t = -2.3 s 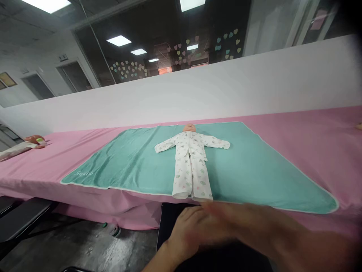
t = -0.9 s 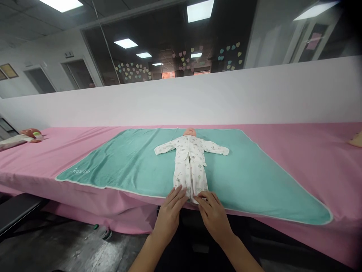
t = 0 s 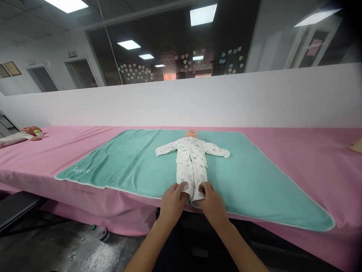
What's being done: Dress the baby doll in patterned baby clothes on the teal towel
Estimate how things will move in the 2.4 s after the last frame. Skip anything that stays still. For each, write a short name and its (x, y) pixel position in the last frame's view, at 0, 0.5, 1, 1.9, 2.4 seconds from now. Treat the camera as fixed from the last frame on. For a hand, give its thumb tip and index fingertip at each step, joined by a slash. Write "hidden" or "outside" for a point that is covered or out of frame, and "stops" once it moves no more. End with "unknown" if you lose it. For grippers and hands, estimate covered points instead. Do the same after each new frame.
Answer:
right hand: (203, 195)/(201, 192) (203, 197)/(195, 185) (198, 195)/(190, 186) (190, 191)/(191, 192) (193, 195)/(188, 186)

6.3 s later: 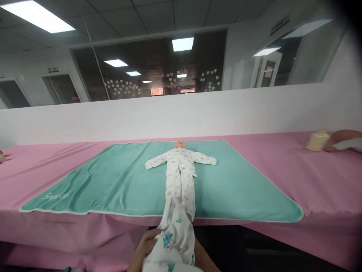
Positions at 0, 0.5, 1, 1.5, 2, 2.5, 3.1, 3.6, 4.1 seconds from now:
white baby garment with teal prints: hidden (240, 173) (231, 169) (222, 165) stops

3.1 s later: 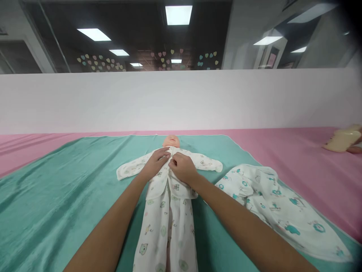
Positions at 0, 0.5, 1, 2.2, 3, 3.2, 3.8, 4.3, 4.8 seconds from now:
baby doll with white body: (170, 165) (170, 165) (170, 165) (170, 165) (170, 165) (170, 165) (169, 159) (175, 159) (175, 161)
white patterned baby shirt: (170, 175) (171, 172) (171, 161) (169, 162) (193, 168) (192, 167) (145, 172) (148, 173) (147, 174)
left hand: (169, 156)/(172, 157) (166, 159)/(172, 158) (168, 170)/(170, 171) (163, 169)/(167, 169) (124, 165)/(125, 158) (145, 160)/(144, 151) (139, 160)/(140, 158) (131, 166)/(135, 159) (140, 163)/(138, 161)
right hand: (173, 161)/(174, 166) (179, 159)/(182, 165) (168, 179)/(171, 180) (174, 176)/(177, 181) (211, 169)/(218, 174) (201, 162)/(203, 166) (149, 166)/(145, 162) (154, 157)/(148, 153) (151, 158)/(147, 153)

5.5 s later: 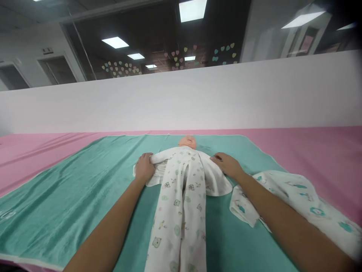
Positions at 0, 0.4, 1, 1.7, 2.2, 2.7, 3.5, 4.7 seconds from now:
baby doll with white body: (186, 159) (187, 161) (174, 162) (167, 159) (169, 163) stops
white patterned baby pants: (180, 212) (180, 212) (180, 212) (180, 212) (180, 212) (167, 210) (174, 218) (177, 244)
left hand: (150, 162)/(154, 156) (206, 164)/(204, 155) (192, 164)/(193, 150) (190, 152)/(188, 148) (200, 164)/(198, 159) (163, 171)/(162, 154) (159, 166)/(158, 168) (153, 212)/(146, 216)
right hand: (214, 159)/(216, 160) (228, 154)/(231, 162) (240, 148)/(238, 158) (243, 148)/(239, 156) (240, 148)/(238, 158) (185, 171)/(185, 159) (186, 162)/(192, 168) (191, 208)/(197, 211)

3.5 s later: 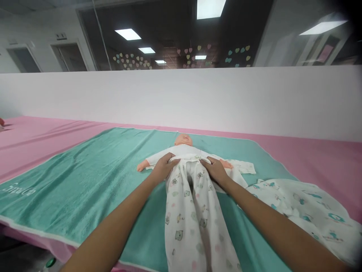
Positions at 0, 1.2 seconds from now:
white patterned baby pants: (194, 212) (208, 254)
left hand: (176, 160)/(174, 163) (173, 203)/(167, 207)
right hand: (202, 160)/(206, 167) (209, 204)/(215, 207)

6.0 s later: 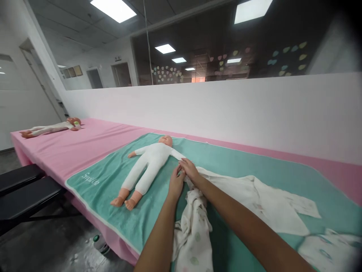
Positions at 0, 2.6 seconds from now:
white patterned baby shirt: (246, 196) (266, 206)
left hand: (185, 171)/(182, 165) (255, 208)/(249, 189)
right hand: (186, 165)/(186, 161) (258, 189)/(256, 183)

